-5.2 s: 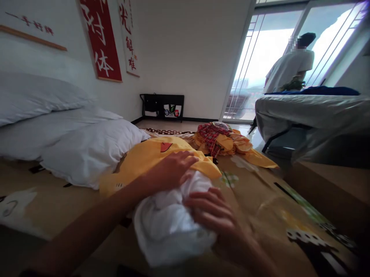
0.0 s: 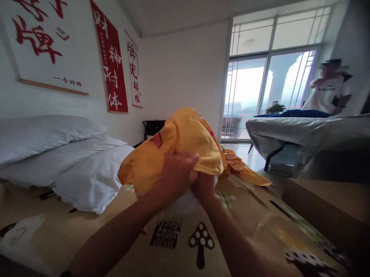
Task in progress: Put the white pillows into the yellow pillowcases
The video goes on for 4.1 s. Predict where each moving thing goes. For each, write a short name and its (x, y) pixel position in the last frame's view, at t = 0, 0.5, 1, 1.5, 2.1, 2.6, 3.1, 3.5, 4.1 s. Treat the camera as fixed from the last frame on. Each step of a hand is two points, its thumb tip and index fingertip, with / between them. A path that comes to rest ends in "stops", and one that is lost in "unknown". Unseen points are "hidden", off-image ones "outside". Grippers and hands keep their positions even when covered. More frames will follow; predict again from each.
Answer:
white pillow: (184, 203) (182, 189) (180, 175) (172, 173) (169, 159) (179, 161) (185, 163) (187, 182) (192, 187)
yellow pillowcase with rabbit print: (176, 145) (200, 152) (196, 140) (189, 146) (183, 184) (187, 192) (194, 193) (196, 207) (196, 207)
left hand: (187, 165)/(191, 168) (199, 172)/(199, 182) (170, 138)/(171, 139) (149, 145)/(153, 148) (124, 145)/(125, 147) (134, 147)/(134, 148) (148, 160)/(147, 161) (154, 181)/(155, 182) (163, 185)/(152, 193)
right hand: (186, 171)/(185, 172) (179, 174)/(176, 170) (175, 157)/(166, 149) (204, 188)/(200, 182) (214, 155)/(212, 156) (229, 162)/(231, 166) (230, 171)/(230, 176) (221, 197)/(221, 202) (227, 204)/(233, 210)

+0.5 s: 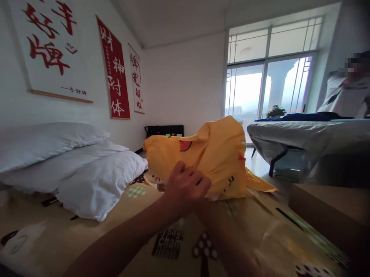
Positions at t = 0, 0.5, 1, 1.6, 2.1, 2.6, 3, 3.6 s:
white pillow: (183, 194) (181, 180) (173, 178) (170, 164) (180, 166) (186, 168) (188, 187) (194, 192)
yellow pillowcase with rabbit print: (199, 158) (196, 146) (189, 151) (184, 190) (189, 198) (196, 199) (198, 214) (198, 213)
left hand: (199, 177)/(199, 187) (170, 144)/(171, 145) (150, 151)/(154, 153) (126, 151)/(127, 153) (136, 153)/(136, 154) (149, 165)/(148, 166) (155, 187)/(156, 187) (164, 190)/(153, 199)
right hand: (180, 179)/(177, 176) (176, 162)/(167, 154) (206, 193)/(202, 187) (215, 160)/(213, 160) (230, 167)/(232, 171) (232, 176)/(231, 181) (224, 203)/(223, 209) (230, 211)/(236, 217)

